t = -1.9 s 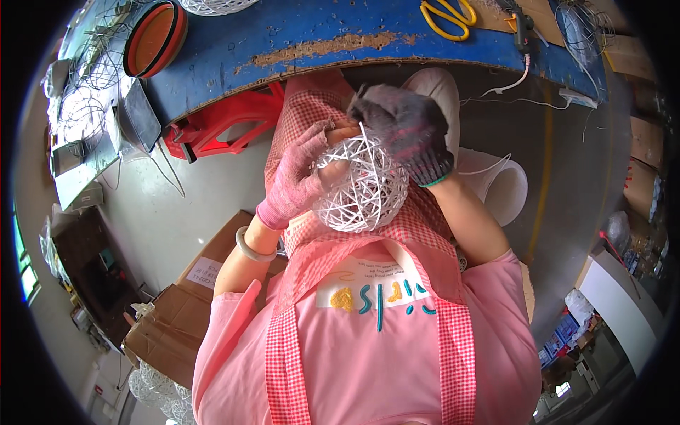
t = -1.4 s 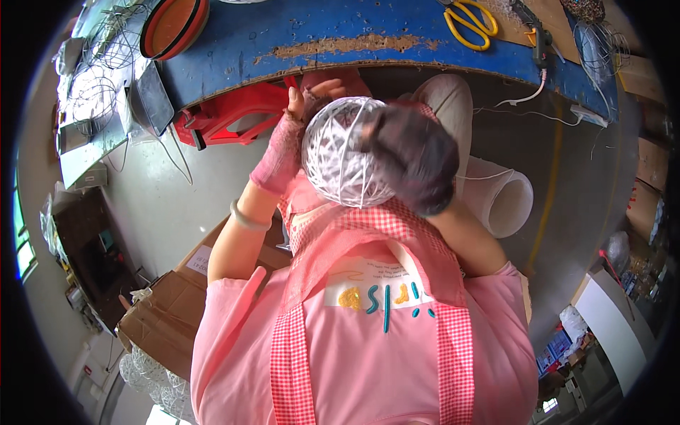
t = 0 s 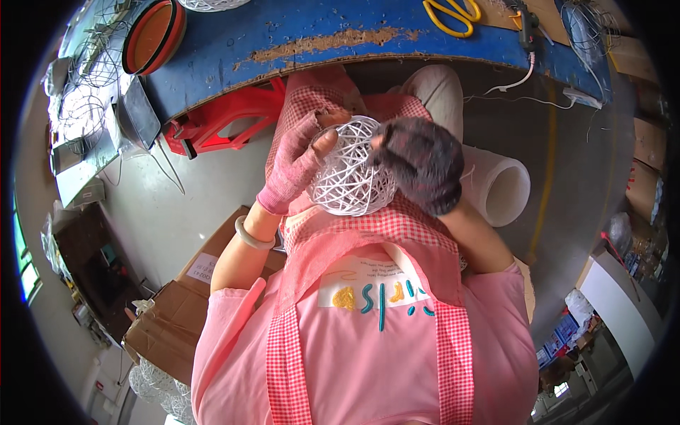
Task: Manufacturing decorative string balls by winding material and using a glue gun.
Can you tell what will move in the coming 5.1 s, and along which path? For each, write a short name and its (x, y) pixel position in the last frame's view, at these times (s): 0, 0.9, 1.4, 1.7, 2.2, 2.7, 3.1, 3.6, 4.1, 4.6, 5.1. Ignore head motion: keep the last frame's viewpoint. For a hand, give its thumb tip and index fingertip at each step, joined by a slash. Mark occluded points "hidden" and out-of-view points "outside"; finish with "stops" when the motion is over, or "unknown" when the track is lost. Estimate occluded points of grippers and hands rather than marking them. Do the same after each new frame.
white woven string ball: (355, 167) (353, 172) (357, 173) (357, 175) (343, 155) (358, 170) (353, 173) (363, 161) (366, 167) (362, 174) (349, 170)
white string strand: (372, 165) (366, 114) (357, 134) (358, 120) (353, 168) (366, 133) (360, 133) (457, 165) (387, 114) (369, 129) (459, 161)
left hand: (339, 134)/(352, 121) (344, 145)/(356, 128) (352, 144)/(360, 130) (357, 158)/(351, 120) (259, 96)/(320, 85) (344, 132)/(356, 121) (304, 119)/(336, 112) (345, 115)/(362, 107) (355, 125)/(366, 118) (309, 123)/(345, 119) (338, 120)/(362, 116)
right hand: (381, 156)/(384, 142) (374, 101)/(370, 95) (369, 113)/(354, 90) (366, 105)/(361, 97) (360, 147)/(355, 130) (381, 121)/(370, 108) (374, 134)/(365, 117) (373, 203)/(364, 192) (400, 93)/(397, 85) (377, 118)/(374, 110) (372, 193)/(366, 179)

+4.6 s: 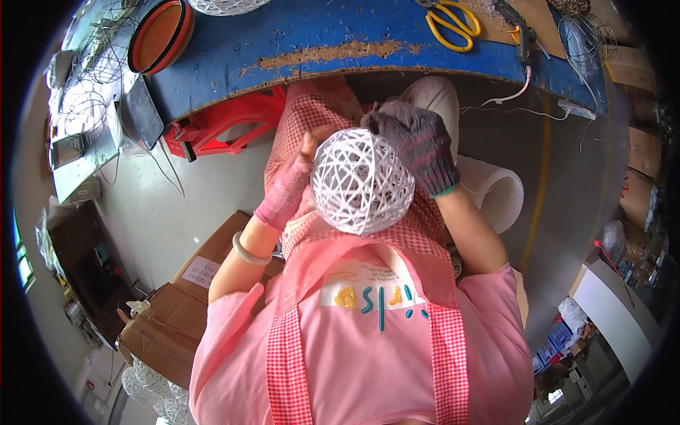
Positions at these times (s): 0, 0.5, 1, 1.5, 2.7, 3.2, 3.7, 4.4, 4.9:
white woven string ball: (362, 182) (350, 178) (354, 183) (350, 175) (349, 51) (376, 17) (379, 19) (369, 30) (373, 12)
white string strand: (371, 138) (457, 173) (363, 141) (458, 199) (393, 11) (398, 13) outside (435, 91) (384, 27)
left hand: (313, 130)/(347, 128) (342, 129)/(365, 126) (324, 136)/(345, 117) (328, 120)/(358, 123) (272, 3)/outside (388, 14)/outside (403, 48)/outside (388, 65)/outside (385, 77)/outside
right hand: (379, 129)/(377, 120) (372, 200)/(368, 187) (370, 130)/(366, 119) (369, 199)/(366, 185) outside outside outside outside (403, 14)/outside

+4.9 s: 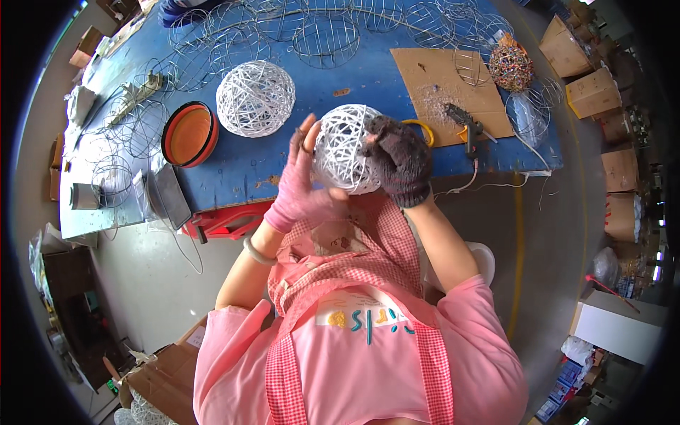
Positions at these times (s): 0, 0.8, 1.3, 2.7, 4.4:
white woven string ball: (352, 149) (351, 157) (351, 143) (371, 148) (353, 137)
white string strand: (359, 159) (368, 109) (357, 120) (423, 197) (367, 133)
left hand: (360, 197)/(321, 118) (367, 198)/(347, 131) (365, 195)/(338, 135) (321, 126)/(344, 112) (335, 143)/(334, 104)
right hand: (371, 147)/(377, 135) (381, 90)/(381, 86) (372, 108)/(370, 103) (396, 101)/(392, 102) (371, 113)/(371, 106)

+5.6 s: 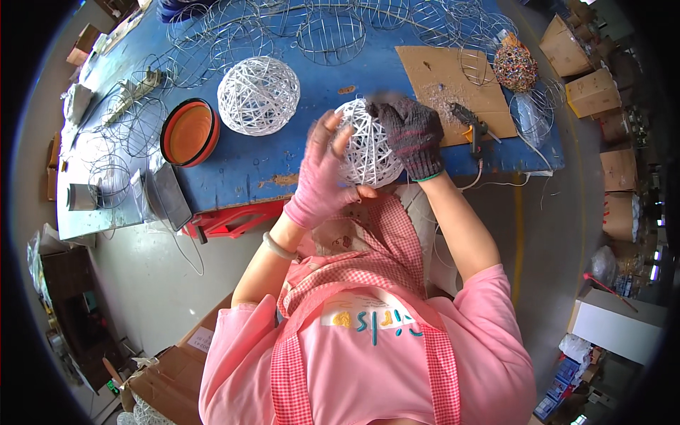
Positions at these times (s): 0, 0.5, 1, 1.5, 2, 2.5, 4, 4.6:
white woven string ball: (364, 143) (362, 142) (363, 142) (362, 140) (361, 141) (362, 128) (371, 142) (375, 160)
white string strand: (372, 127) (379, 106) (388, 95) (395, 106) (403, 169) (365, 123) (424, 184) (375, 186)
left hand: (384, 195)/(360, 123) (386, 188)/(360, 110) (385, 183)/(356, 110) (378, 181)/(348, 110) (378, 179)/(346, 110) (376, 174)/(345, 100) (369, 146)/(349, 101) (328, 126)/(346, 107)
right hand: (379, 106)/(377, 100) (403, 113)/(400, 105) (404, 77)/(400, 72) (415, 81)/(413, 76) (369, 97)/(363, 89) (375, 109)/(377, 97) (384, 93)/(380, 89) (380, 178)/(387, 166)

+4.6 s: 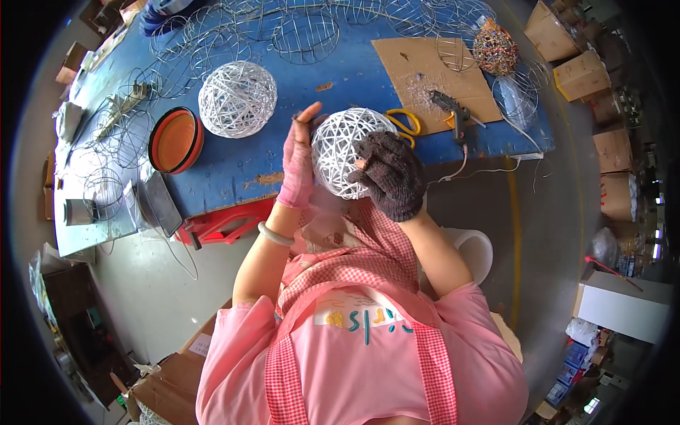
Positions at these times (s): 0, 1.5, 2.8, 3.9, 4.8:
white woven string ball: (355, 153) (344, 113) (357, 118) (349, 105) (344, 90)
white string strand: (356, 178) (365, 85) (434, 138) (448, 161) (407, 148)
left hand: (306, 123)/(325, 104) (360, 63)/(349, 66) (350, 64)/(358, 65) (333, 55)/(342, 55) (347, 97)/(339, 72)
right hand: (361, 171)/(366, 158) (393, 95)/(383, 107) (493, 190)/(465, 185) (490, 210)/(464, 215) (422, 173)/(410, 176)

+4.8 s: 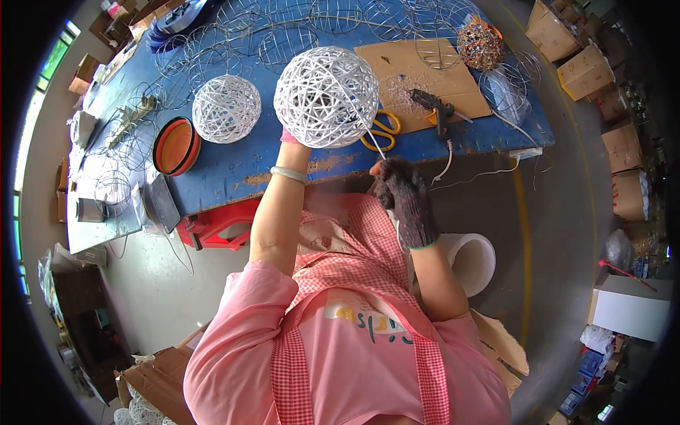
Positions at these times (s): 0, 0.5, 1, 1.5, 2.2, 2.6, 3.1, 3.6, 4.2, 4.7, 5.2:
white woven string ball: (326, 98) (337, 97) (347, 116) (336, 134) (332, 136) (333, 139) (330, 139) (331, 140) (327, 141) (315, 143) (309, 142)
white string strand: (375, 143) (362, 143) (392, 204) (350, 156) (338, 165) (410, 198) (394, 174) (394, 175) (406, 168) (381, 168) (374, 175)
left hand: (330, 104)/(321, 81) (343, 108)/(332, 84) (314, 97)/(327, 86) (343, 77)/(347, 80) (343, 102)/(342, 92) (341, 101)/(340, 95) (327, 105)/(334, 77) (323, 112)/(334, 80) (348, 112)/(335, 99) (331, 101)/(323, 96) (319, 96)/(323, 95)
right hand: (391, 167)/(381, 172) (371, 153)/(363, 153) (395, 150)/(392, 154) (369, 168)/(365, 155) (356, 176)/(356, 165) (358, 117)/(347, 105) (343, 91)/(349, 88) (343, 91)/(350, 90) (340, 92)/(354, 93) (340, 97)/(349, 97) (337, 99)/(338, 100)

